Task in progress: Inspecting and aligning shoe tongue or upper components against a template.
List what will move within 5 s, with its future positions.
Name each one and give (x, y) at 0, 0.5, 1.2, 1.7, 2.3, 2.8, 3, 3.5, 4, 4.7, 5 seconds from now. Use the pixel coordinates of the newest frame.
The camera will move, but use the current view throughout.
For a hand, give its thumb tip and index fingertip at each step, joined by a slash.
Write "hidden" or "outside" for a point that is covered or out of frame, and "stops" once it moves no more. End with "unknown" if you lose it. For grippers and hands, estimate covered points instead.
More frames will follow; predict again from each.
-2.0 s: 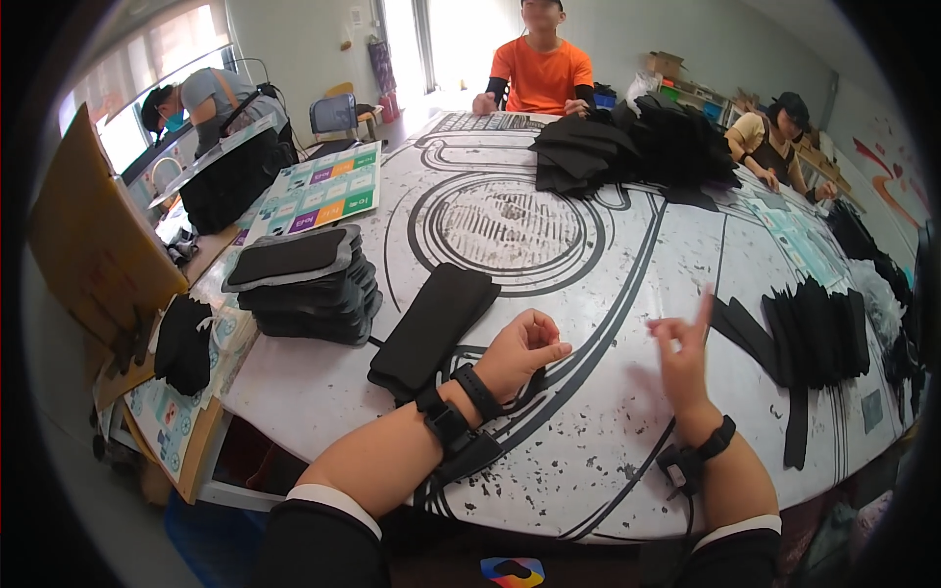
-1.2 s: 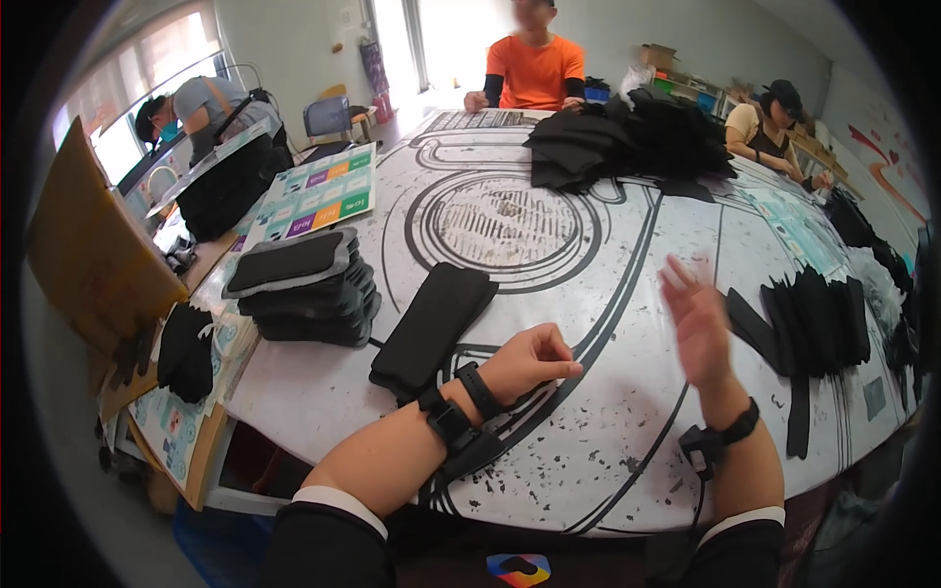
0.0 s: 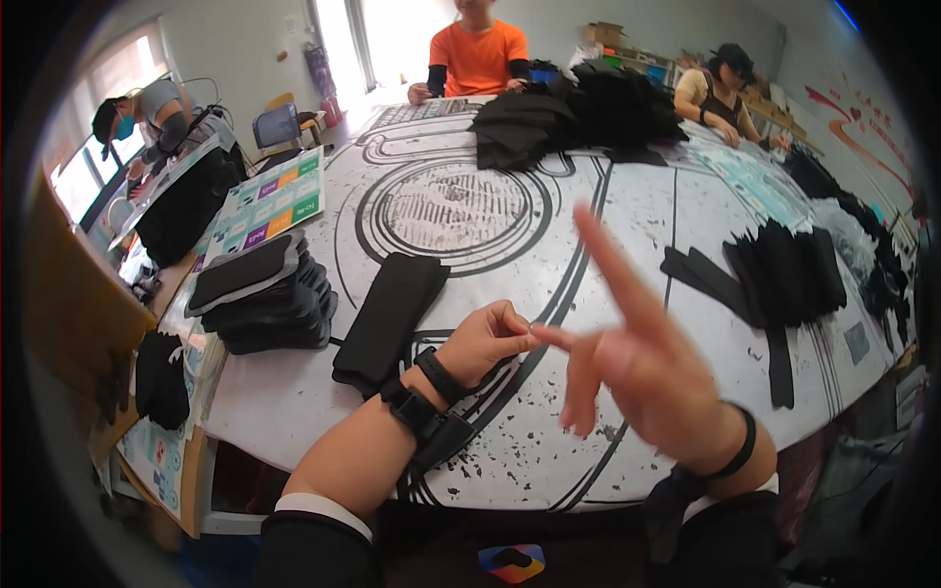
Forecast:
left hand: (533, 341)/(518, 334) (535, 341)/(517, 331) (532, 341)/(519, 328) (535, 342)/(519, 335) (530, 349)/(515, 340) (542, 348)/(542, 340) (541, 347)/(543, 342) (541, 350)/(539, 344) (538, 343)/(536, 337) (491, 294)/(492, 270) (483, 292)/(496, 263)
right hand: (602, 350)/(581, 228) (634, 155)/(571, 233) (514, 214)/(519, 327) (526, 318)/(454, 387) (660, 298)/(666, 306) (597, 341)/(591, 345) (594, 344)/(586, 348) (595, 344)/(585, 348) (596, 343)/(586, 346) (610, 323)/(639, 337) (555, 367)/(616, 378)

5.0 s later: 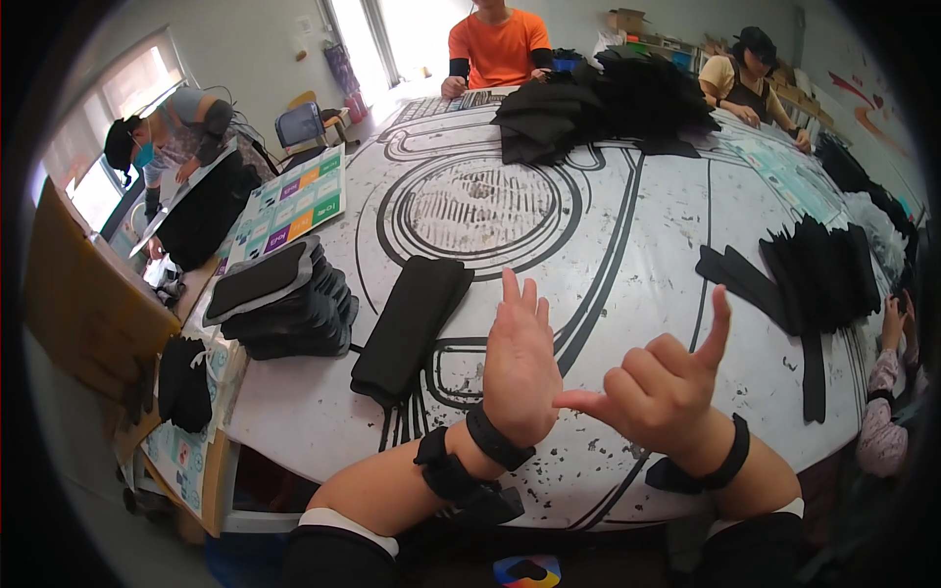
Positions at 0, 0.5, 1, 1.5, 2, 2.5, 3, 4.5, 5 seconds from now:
left hand: (498, 307)/(514, 271) (521, 311)/(514, 287) (540, 328)/(541, 299) (537, 327)/(538, 301) (536, 333)/(539, 305) (544, 330)/(540, 309) (533, 338)/(541, 304) (510, 341)/(521, 305) (518, 349)/(528, 302)
right hand: (574, 389)/(639, 400) (689, 277)/(635, 283) (613, 359)/(605, 361) (613, 360)/(603, 362) (614, 360)/(605, 362) (613, 359)/(603, 362) (614, 361)/(604, 362) (855, 215)/(866, 177) (678, 279)/(685, 270)

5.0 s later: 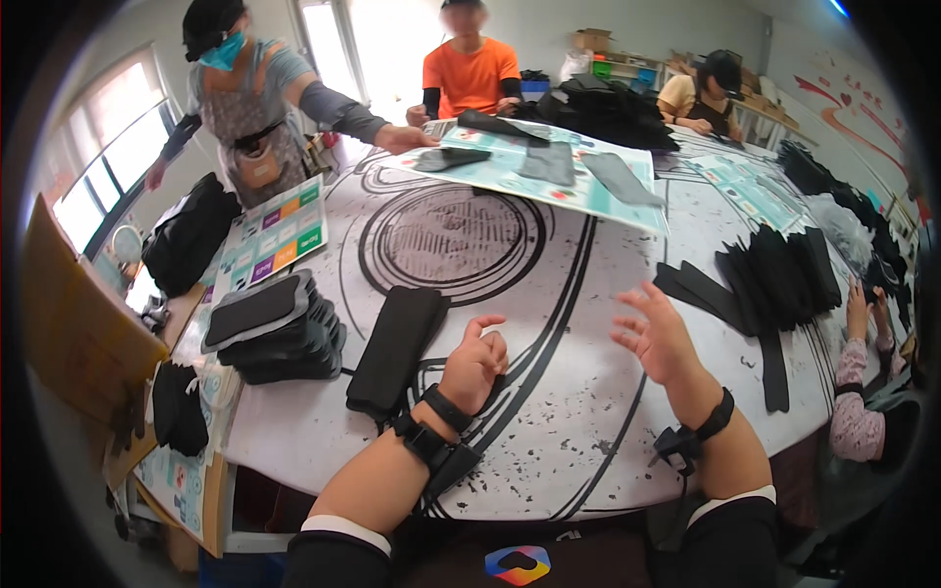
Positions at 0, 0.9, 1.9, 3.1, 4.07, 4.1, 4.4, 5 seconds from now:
laminated teal fruit chart board: (541, 169) (539, 205) (580, 214) (750, 187) (755, 202) (755, 202) (760, 177) (733, 179)
left hand: (495, 363)/(502, 321) (556, 499)/(597, 422) (508, 345)/(498, 312) (516, 344)/(514, 322) (505, 353)/(513, 320) (506, 353)/(515, 320) (503, 357)/(514, 319) (499, 364)/(510, 323)
right hand: (634, 293)/(643, 284) (633, 281)/(655, 249) (707, 254)/(705, 235) (790, 258)/(800, 252) (782, 275)/(799, 272) (784, 275)/(801, 272) (806, 273)/(813, 266) (823, 282)/(830, 268)

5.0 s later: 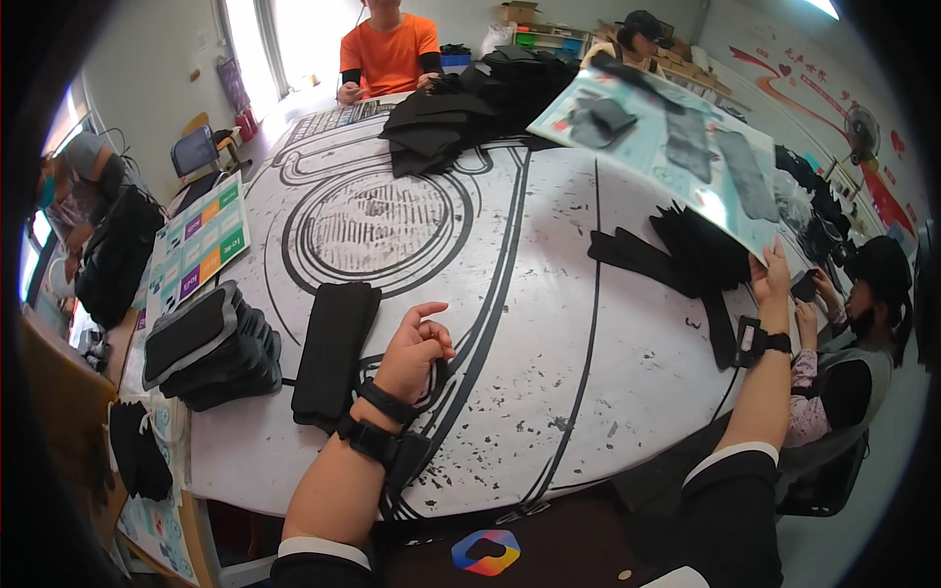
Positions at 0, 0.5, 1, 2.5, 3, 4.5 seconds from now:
laminated teal fruit chart board: (669, 147) (569, 193) (517, 200) (499, 215) (503, 219) (496, 223)
left hand: (439, 353)/(446, 309) (440, 349)/(449, 315) (447, 351)/(458, 319) (371, 304)/(368, 283) (425, 310)/(404, 343) (416, 312)/(414, 336)
right hand: (765, 245)/(771, 232) (704, 247)/(701, 227) (674, 243)/(670, 220) (646, 247)/(650, 231) (644, 251)/(649, 234) (637, 254)/(635, 239)

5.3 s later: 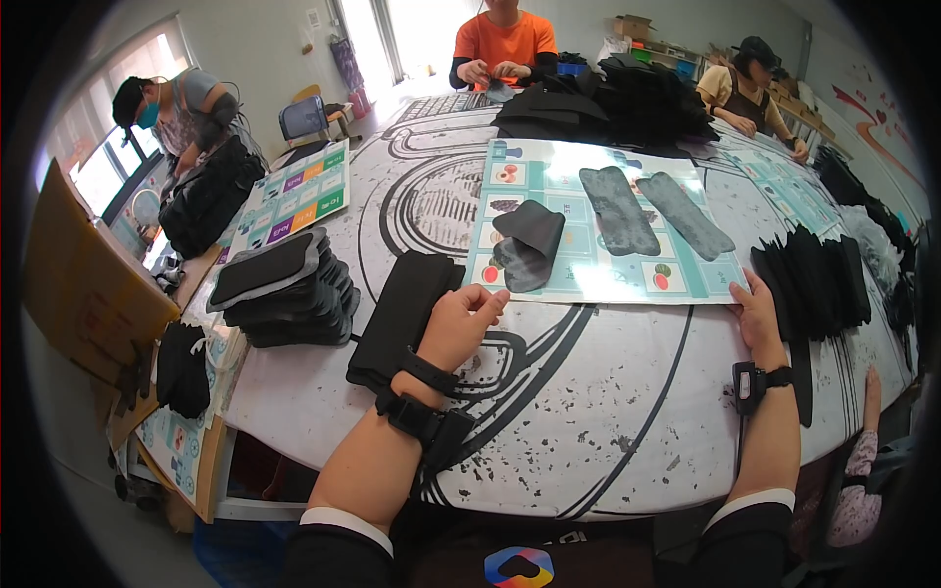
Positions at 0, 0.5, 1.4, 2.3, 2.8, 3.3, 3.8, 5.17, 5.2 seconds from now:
black and gray shoe fabric piece: (528, 244) (528, 244) (528, 244) (528, 244) (528, 244) (514, 252) (537, 279) (558, 311) (559, 307)
left hand: (505, 297)/(496, 315) (499, 292)/(493, 311) (487, 279)/(486, 299) (498, 288)/(493, 297) (502, 305)/(495, 287) (515, 303)/(527, 282) (477, 274)/(524, 282) (539, 343)/(541, 335) (530, 332)/(533, 328)

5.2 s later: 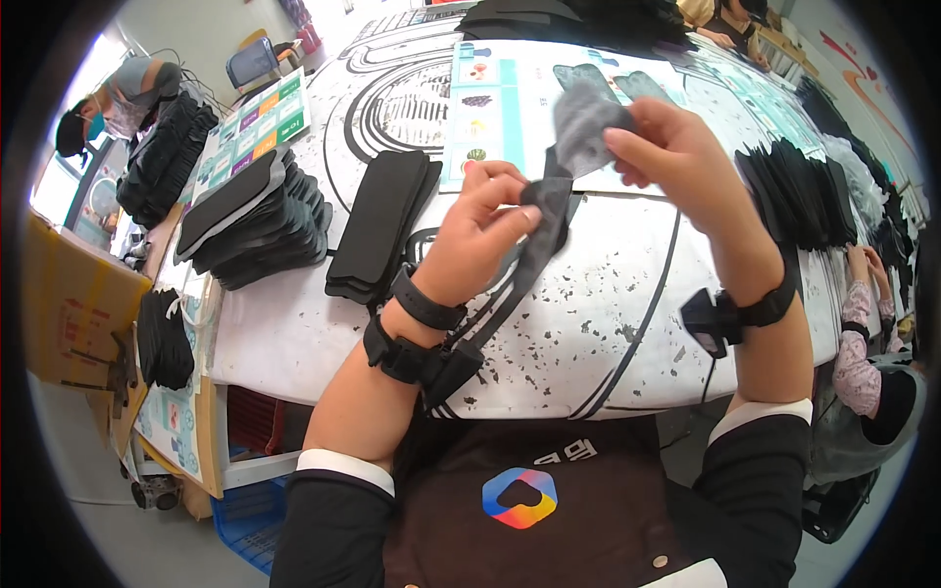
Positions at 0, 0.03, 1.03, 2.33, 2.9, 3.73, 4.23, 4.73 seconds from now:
black and gray shoe fabric piece: (562, 179) (563, 174) (592, 278) (554, 237) (585, 207) (563, 285) stops
left hand: (535, 227)/(535, 220) (523, 215)/(525, 212) (563, 288)/(559, 280) (528, 212)/(532, 226) (464, 189)/(477, 201) (414, 273)/(397, 222) (301, 258)/(301, 216) (315, 298)/(298, 242)
right hand: (607, 140)/(613, 153) (625, 134)/(628, 149) (576, 187)/(607, 220) (624, 176)/(631, 185) (702, 255)/(709, 260) (727, 34)/outside (496, 33)/(475, 42) (570, 103)/(570, 40)

